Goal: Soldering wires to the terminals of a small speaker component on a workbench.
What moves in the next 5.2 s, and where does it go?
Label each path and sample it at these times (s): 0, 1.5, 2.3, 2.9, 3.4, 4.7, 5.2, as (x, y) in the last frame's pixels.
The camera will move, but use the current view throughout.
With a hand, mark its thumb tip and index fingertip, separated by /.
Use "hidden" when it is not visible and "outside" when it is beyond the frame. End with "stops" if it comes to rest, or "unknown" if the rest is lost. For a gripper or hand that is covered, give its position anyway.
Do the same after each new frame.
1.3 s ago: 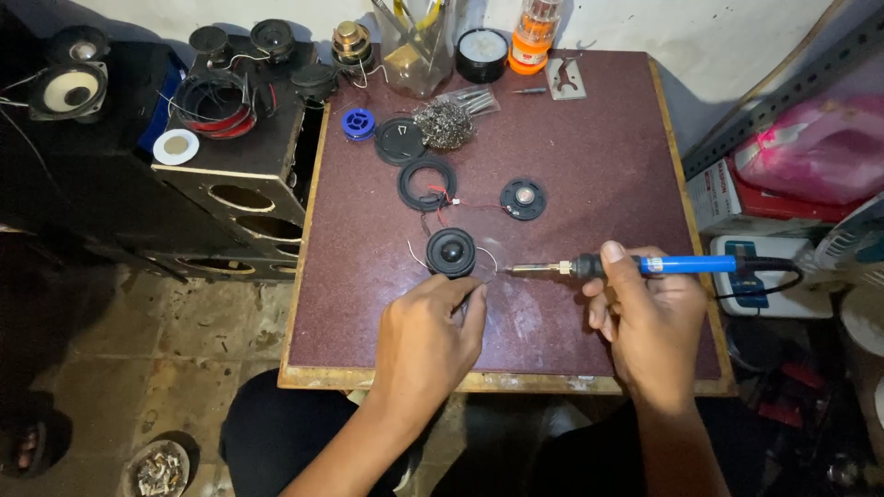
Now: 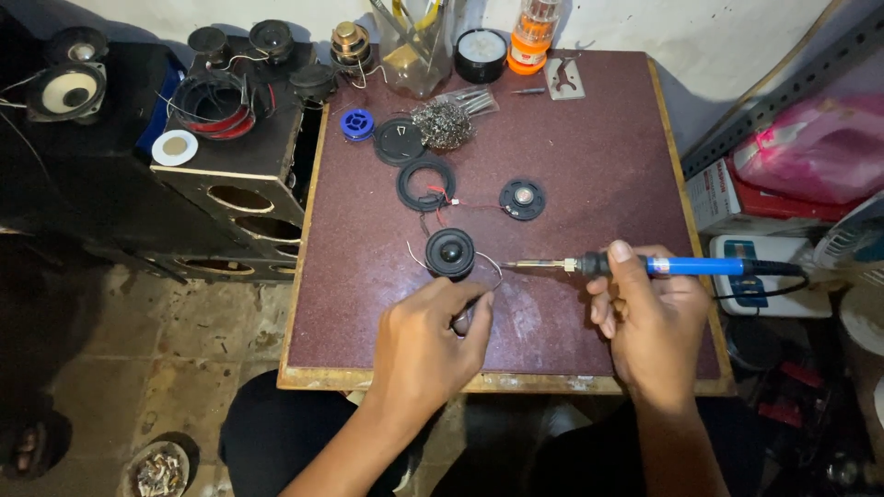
blue soldering iron: (633, 265) (631, 273) (648, 269) (691, 259) (689, 255) stops
black cone speaker with red leads: (449, 253) (449, 253) (449, 253) (449, 253) (452, 254) (370, 222) (368, 224)
thin solder wire: (493, 287) (496, 284) (499, 299) (508, 306) (515, 311) stops
left hand: (488, 303)/(490, 299) (486, 297)/(490, 294) (484, 310)/(491, 311) (544, 303)/(542, 297) (481, 286)/(456, 214) (395, 242)/(363, 184) (485, 263)/(492, 254)
right hand: (615, 246)/(605, 257) (617, 253)/(610, 273) (644, 248)/(635, 265) (704, 250)/(684, 241) (703, 246)/(681, 234) (696, 245)/(672, 232) (695, 245)/(673, 230)

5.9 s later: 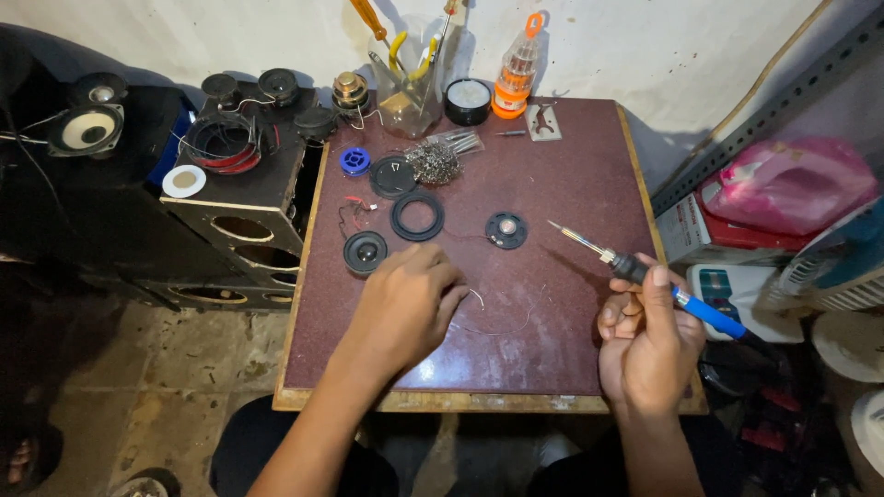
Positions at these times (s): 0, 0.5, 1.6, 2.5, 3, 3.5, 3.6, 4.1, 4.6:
blue soldering iron: (649, 279) (623, 301) (596, 318) (601, 280) (540, 225) (567, 221) (593, 216) (643, 256) (620, 266)
short white wire: (474, 291) (533, 300) (513, 362) (477, 314) (457, 322) (473, 305) (476, 294) (491, 286) (493, 280)
left hand: (468, 289)/(456, 285) (504, 305)/(497, 305) (522, 332)/(529, 325) (473, 270)/(477, 263) (462, 282)/(467, 272) (471, 267)/(475, 258) (476, 259)/(476, 251) stops
right hand: (662, 270)/(641, 259) (593, 307)/(609, 274) (545, 318)/(568, 285) (576, 279)/(579, 241) (504, 240)/(506, 186) (538, 220)/(538, 181) (572, 217)/(566, 180) (626, 242)/(616, 232) (592, 256)/(594, 246)

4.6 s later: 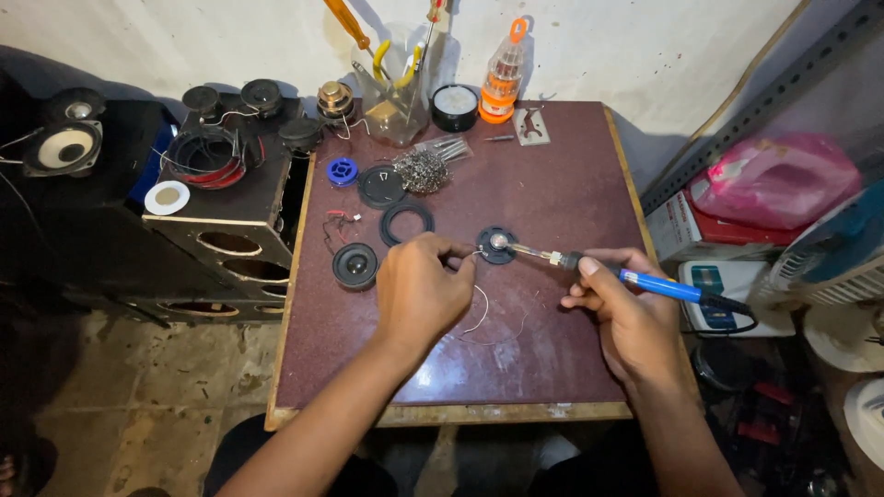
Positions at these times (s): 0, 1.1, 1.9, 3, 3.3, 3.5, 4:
blue soldering iron: (612, 271) (600, 274) stops
right hand: (583, 261)/(585, 250) (566, 265)/(570, 256) (563, 270)/(571, 257) (569, 273)/(574, 261) (570, 271)/(576, 255) (566, 273)/(573, 258) (562, 277)/(570, 262)

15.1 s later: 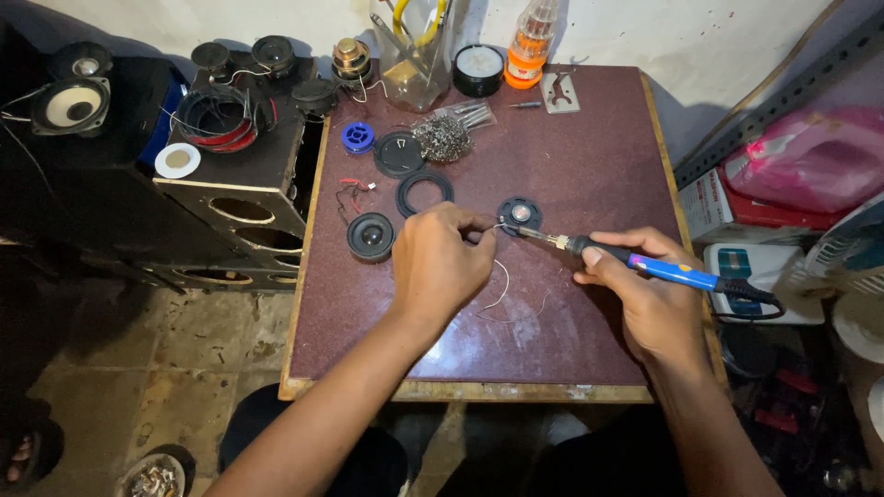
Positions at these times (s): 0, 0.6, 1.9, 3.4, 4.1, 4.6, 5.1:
blue soldering iron: (622, 257) (629, 253) (620, 258) (628, 255) (653, 244) (720, 242) (683, 243)
right hand: (585, 252)/(595, 235) (597, 249)/(604, 233) (584, 256)/(591, 235) (593, 251)/(604, 230) (637, 236)/(633, 221) (724, 210)/(695, 247) (685, 216)/(664, 243)

